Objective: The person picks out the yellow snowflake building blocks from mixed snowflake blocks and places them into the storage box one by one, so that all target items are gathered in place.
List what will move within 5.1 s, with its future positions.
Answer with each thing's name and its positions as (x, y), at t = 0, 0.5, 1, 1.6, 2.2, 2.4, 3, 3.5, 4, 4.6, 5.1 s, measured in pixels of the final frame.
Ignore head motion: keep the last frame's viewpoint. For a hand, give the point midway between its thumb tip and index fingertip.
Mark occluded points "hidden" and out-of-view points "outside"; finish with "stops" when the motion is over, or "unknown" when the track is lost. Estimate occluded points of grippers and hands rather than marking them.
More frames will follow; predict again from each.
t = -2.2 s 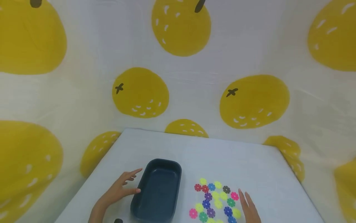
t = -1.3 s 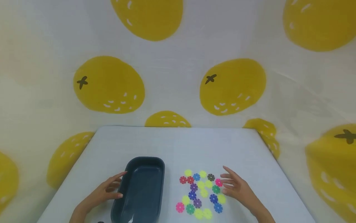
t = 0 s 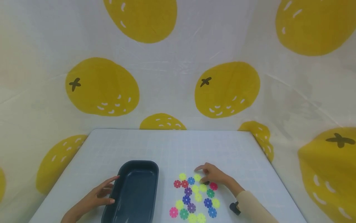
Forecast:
yellow snowflake block: (197, 177) (197, 177) (199, 177) (201, 177) (196, 174) (191, 172) (181, 173) (173, 172) (168, 171) (160, 169) (153, 169)
right hand: (196, 178) (196, 179) (198, 180) (199, 179) (195, 175) (190, 173) (179, 174) (172, 173) (165, 171) (158, 170) (151, 170)

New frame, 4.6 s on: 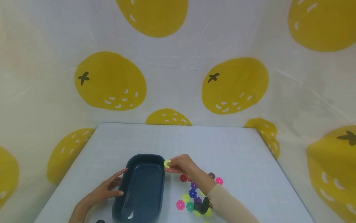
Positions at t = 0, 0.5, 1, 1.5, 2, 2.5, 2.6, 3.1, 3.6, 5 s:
yellow snowflake block: (167, 164) (161, 163) (153, 163) (146, 165) (142, 164) (140, 162) (140, 163) (138, 163) (137, 166) (138, 169)
right hand: (165, 164) (159, 164) (151, 164) (144, 167) (140, 165) (138, 164) (138, 165) (137, 165) (135, 167) (142, 165)

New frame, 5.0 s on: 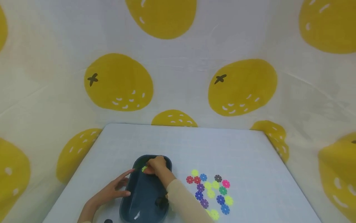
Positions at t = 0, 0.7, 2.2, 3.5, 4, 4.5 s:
right hand: (149, 165) (150, 158) (194, 171) (194, 174) stops

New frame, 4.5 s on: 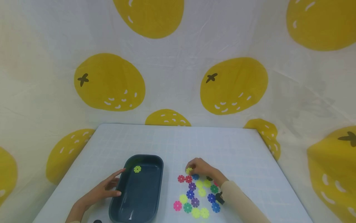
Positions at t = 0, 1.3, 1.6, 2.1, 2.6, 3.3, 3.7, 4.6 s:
right hand: (186, 174) (192, 167) (192, 167) (190, 168) (190, 169) (190, 170) (188, 169) (184, 170)

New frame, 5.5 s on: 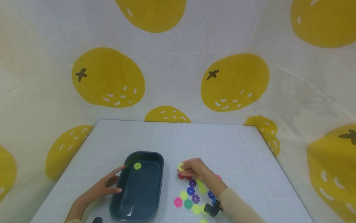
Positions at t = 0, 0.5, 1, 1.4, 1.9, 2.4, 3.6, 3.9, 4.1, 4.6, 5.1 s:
yellow snowflake block: (181, 167) (178, 166) (175, 168) (173, 169) (171, 170) (166, 170) (153, 170) (149, 170) (148, 170) (143, 170) (139, 168)
right hand: (180, 167) (177, 166) (173, 168) (172, 169) (169, 170) (164, 169) (150, 170) (147, 170) (145, 170) (140, 168) (137, 167)

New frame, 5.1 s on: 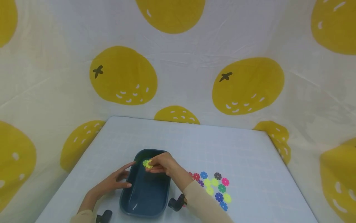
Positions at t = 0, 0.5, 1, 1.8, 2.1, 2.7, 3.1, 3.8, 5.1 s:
yellow snowflake block: (149, 165) (146, 163) (145, 164) (144, 171) stops

